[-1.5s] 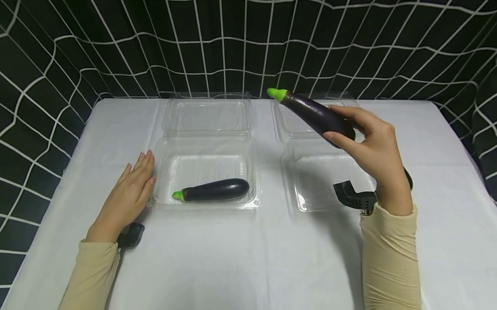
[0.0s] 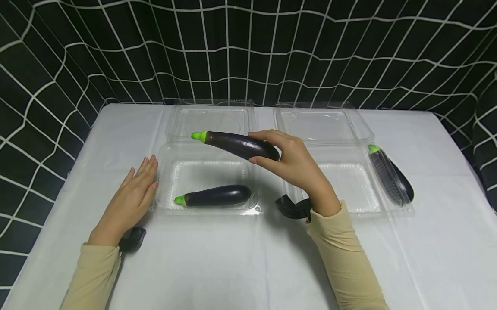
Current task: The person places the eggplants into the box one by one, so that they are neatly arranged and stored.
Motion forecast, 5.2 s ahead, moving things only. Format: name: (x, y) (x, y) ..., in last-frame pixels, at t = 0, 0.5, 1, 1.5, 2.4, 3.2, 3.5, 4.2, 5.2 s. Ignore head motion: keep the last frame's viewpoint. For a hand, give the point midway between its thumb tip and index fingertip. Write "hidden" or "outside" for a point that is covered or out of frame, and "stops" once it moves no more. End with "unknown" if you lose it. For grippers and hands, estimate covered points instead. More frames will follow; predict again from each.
dark purple eggplant with green stem: (237, 145) (224, 155) (214, 168) (214, 174) (214, 181) stops
right hand: (260, 149) (247, 158) (241, 167) (239, 172) (238, 175) (242, 166) (248, 158) (269, 133) (270, 127)

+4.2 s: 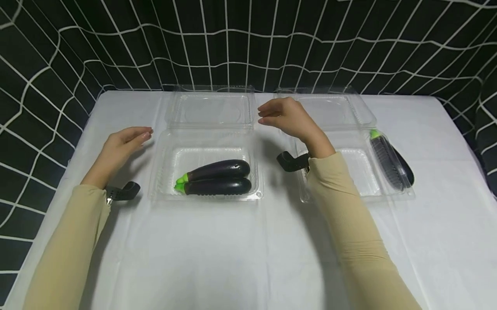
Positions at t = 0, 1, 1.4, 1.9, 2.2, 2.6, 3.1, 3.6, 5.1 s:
clear plastic clamshell box: (209, 157) (210, 157) (212, 157) (211, 156) (212, 153) (211, 149) (210, 146) stops
left hand: (170, 134) (185, 122) (186, 123) (185, 122) (183, 121) (183, 119) (182, 116) (180, 106) (172, 80)
right hand: (269, 120) (270, 114) (268, 116) (269, 113) (268, 112) (269, 105) (271, 90) (270, 88) (272, 78)

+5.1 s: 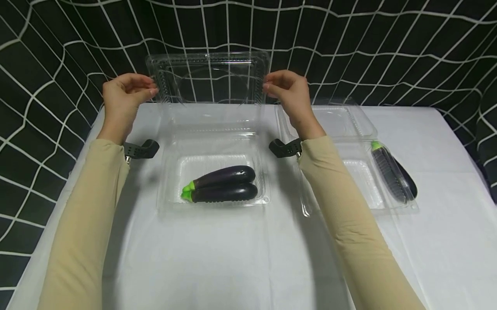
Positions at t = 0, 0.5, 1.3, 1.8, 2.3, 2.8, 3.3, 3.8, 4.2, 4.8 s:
clear plastic clamshell box: (214, 156) (213, 151) (210, 141) (210, 142) (210, 144) stops
left hand: (174, 92) (173, 94) (169, 96) (162, 99) (160, 108) (164, 125) (168, 145) (174, 163) (178, 169) (176, 171)
right hand: (273, 89) (278, 76) (274, 82) (277, 95) (277, 98) (278, 116) (280, 137) (277, 156) (276, 165) (274, 170)

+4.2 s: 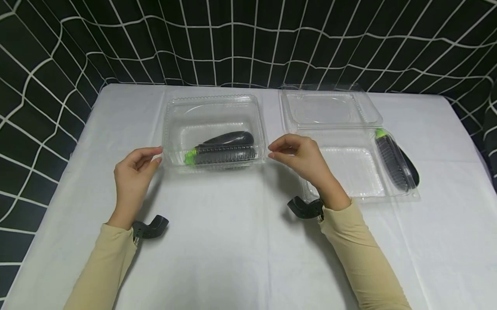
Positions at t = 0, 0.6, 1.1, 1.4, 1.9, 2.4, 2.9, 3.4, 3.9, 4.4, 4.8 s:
clear plastic clamshell box: (214, 133) (214, 133) (214, 133) (213, 133) (214, 134) (213, 132) (213, 132) (207, 133) stops
left hand: (180, 155) (178, 156) (183, 166) (184, 166) (185, 166) (186, 168) (182, 163) (175, 162) (169, 162) (198, 185) (238, 196)
right hand: (279, 152) (277, 157) (276, 158) (276, 158) (276, 157) (277, 158) (276, 158) (271, 161) (269, 160) (305, 151) (340, 149)

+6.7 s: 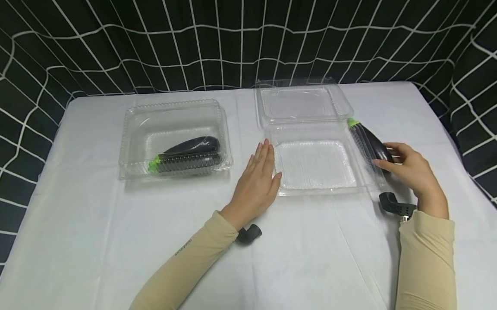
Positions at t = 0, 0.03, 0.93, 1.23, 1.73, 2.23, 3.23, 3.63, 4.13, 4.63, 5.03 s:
dark purple eggplant with green stem: (372, 146) (372, 145) (389, 135) (390, 133) (391, 126) (380, 124) (341, 143) (333, 148) (324, 160) (318, 158) (317, 157)
right hand: (377, 152) (377, 152) (392, 148) (395, 147) (397, 143) (391, 140) (360, 151) (353, 154) (346, 158) (339, 160) (338, 158)

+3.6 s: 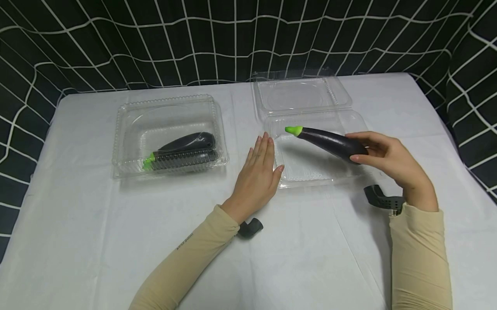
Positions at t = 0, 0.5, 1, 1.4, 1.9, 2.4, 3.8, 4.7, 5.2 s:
dark purple eggplant with green stem: (329, 142) (321, 154) (315, 153) stops
right hand: (350, 148) (343, 153) (336, 154) (335, 153) (335, 152) (335, 151) (363, 123) (361, 106) (355, 107)

